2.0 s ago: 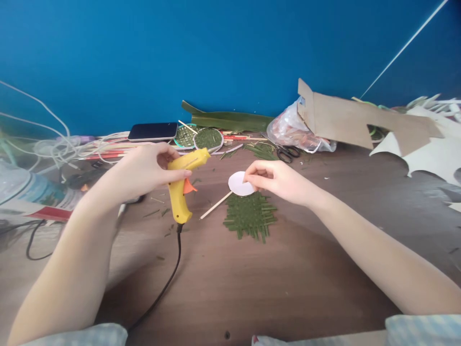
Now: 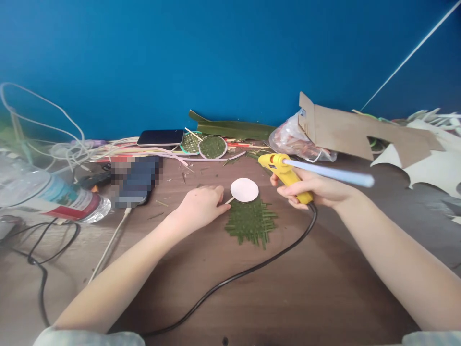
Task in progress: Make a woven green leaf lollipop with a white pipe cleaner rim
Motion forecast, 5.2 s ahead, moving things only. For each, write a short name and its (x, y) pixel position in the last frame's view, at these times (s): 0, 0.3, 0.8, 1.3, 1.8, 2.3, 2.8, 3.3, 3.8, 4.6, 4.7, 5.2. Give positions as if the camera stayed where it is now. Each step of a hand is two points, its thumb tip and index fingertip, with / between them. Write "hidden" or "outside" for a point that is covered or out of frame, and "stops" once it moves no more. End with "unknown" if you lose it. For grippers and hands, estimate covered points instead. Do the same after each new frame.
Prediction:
yellow hot glue gun: (285, 169) (279, 167) (278, 174) (277, 175) (281, 174) (287, 172) (292, 172) (295, 172) (295, 178) (288, 182) (289, 182) (292, 180)
right hand: (284, 194)/(275, 183) (282, 189)/(267, 182) (267, 188)/(269, 189) (267, 189)/(270, 190) (271, 187)/(274, 187) (277, 187)/(278, 186) (285, 190)/(287, 192) (285, 188)/(290, 190) (287, 193)/(293, 193) (283, 202)/(286, 203) (284, 201)/(287, 201) (284, 197)/(282, 190)

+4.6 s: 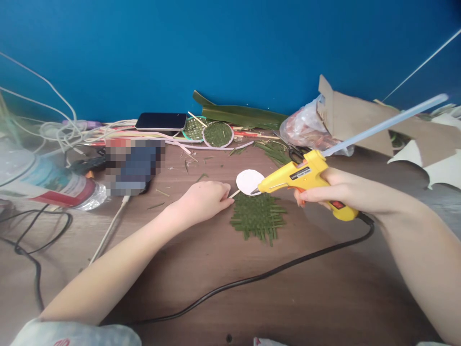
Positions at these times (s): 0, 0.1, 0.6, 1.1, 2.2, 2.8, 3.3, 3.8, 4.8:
yellow hot glue gun: (307, 176) (307, 176) (309, 174) (300, 175) (292, 174) (292, 172) (296, 175) (304, 169) (198, 183)
white and green disc on a stick: (251, 183) (251, 183) (251, 182) (251, 182) (251, 183) (251, 183) (252, 183) (228, 136) (185, 67)
left hand: (230, 200)/(219, 206) (230, 200)/(219, 205) (230, 200)/(220, 205) (230, 200)/(220, 205) (230, 200)/(220, 205) (229, 202)/(219, 205) (227, 199)/(221, 204) (207, 163)/(199, 170) (162, 123)/(150, 136)
right hand: (300, 198)/(302, 199) (300, 196)/(303, 196) (299, 192)/(295, 184) (290, 196)/(281, 185) (281, 190)/(282, 189) (279, 188)/(279, 188) (288, 194)/(288, 191) (283, 187)/(301, 197) (198, 212)/(208, 196)

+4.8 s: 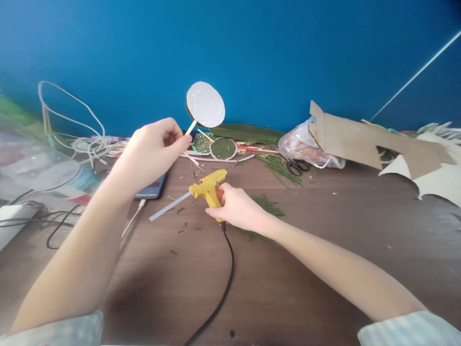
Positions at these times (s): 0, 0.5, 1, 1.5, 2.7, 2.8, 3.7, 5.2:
white and green disc on a stick: (206, 105) (224, 114) (239, 127) (270, 162) (261, 184) (256, 193) (255, 199) (255, 200)
woven green leaf mat: (264, 210) (264, 210) (264, 210) (264, 210) (264, 210) (264, 210) (264, 210) (253, 201)
left hand: (186, 142)/(177, 150) (204, 146)/(196, 155) (219, 158)/(209, 166) (242, 194)/(235, 199) (248, 233)/(252, 232) (249, 240)/(256, 240) (245, 242)/(253, 244) (249, 230)/(252, 212)
right hand: (208, 213)/(216, 200) (203, 200)/(212, 195) (231, 208)/(221, 207) (271, 203)/(250, 181) (274, 211)/(275, 211) (273, 219)/(273, 220) (273, 223)/(271, 229) (273, 210)/(261, 212)

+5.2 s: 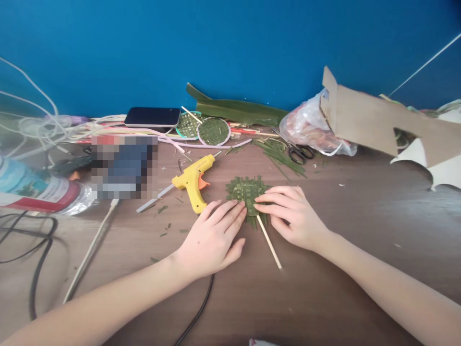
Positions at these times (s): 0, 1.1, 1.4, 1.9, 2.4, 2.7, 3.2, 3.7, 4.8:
left hand: (243, 237)/(247, 212) (250, 244)/(253, 214) (250, 247)/(253, 214) (264, 254)/(253, 211) (261, 251)/(255, 214) (260, 249)/(254, 214) (261, 253)/(254, 214) (261, 253)/(254, 214) (254, 244)/(255, 217)
right hand: (272, 210)/(257, 212) (258, 205)/(246, 199) (258, 205)/(245, 201) (258, 205)/(246, 200) (262, 202)/(246, 195) stops

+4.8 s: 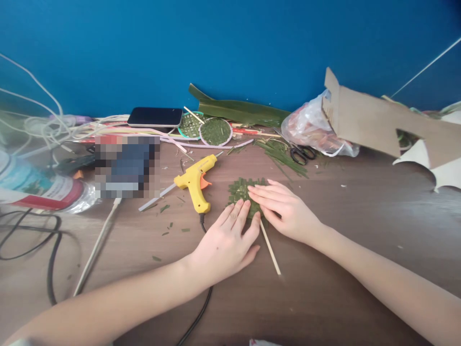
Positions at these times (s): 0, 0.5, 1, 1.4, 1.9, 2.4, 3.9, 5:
white and green disc on a stick: (250, 197) (250, 197) (250, 197) (250, 197) (251, 197) (250, 197) (244, 191) (242, 192)
woven green leaf mat: (249, 198) (249, 198) (249, 198) (249, 198) (249, 198) (249, 198) (245, 191) (241, 191)
left hand: (256, 244)/(257, 217) (257, 246)/(258, 214) (258, 246)/(257, 216) (256, 245)/(257, 215) (256, 246)/(262, 223) (256, 245)/(262, 225) (253, 241)/(251, 205) (254, 241)/(252, 205)
right hand: (264, 204)/(246, 197) (264, 203)/(246, 196) (264, 203)/(247, 197) (264, 204)/(246, 197) (265, 203)/(248, 196) (264, 204)/(247, 197) (262, 214)/(274, 228) (258, 201)/(241, 189)

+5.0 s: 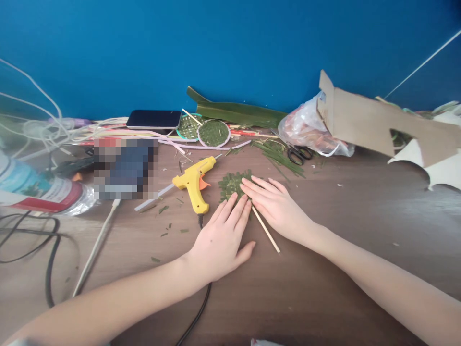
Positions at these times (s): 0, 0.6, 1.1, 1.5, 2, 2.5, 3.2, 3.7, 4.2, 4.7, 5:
white and green disc on a stick: (240, 192) (240, 193) (240, 192) (240, 192) (241, 192) (243, 192) (246, 190) (256, 165) (258, 164) (272, 147) (259, 138)
woven green leaf mat: (239, 191) (239, 192) (239, 192) (240, 192) (240, 192) (242, 192) (246, 190) (261, 161) (261, 160) (275, 143) (264, 136)
right hand: (255, 201)/(239, 189) (257, 201)/(240, 189) (257, 200)/(240, 189) (256, 200)/(241, 189) (257, 203)/(243, 190) (258, 203)/(244, 191) (259, 212)/(269, 227) (271, 192)/(279, 211) (273, 193)/(273, 211) (278, 184)/(273, 203) (273, 182)/(261, 183)

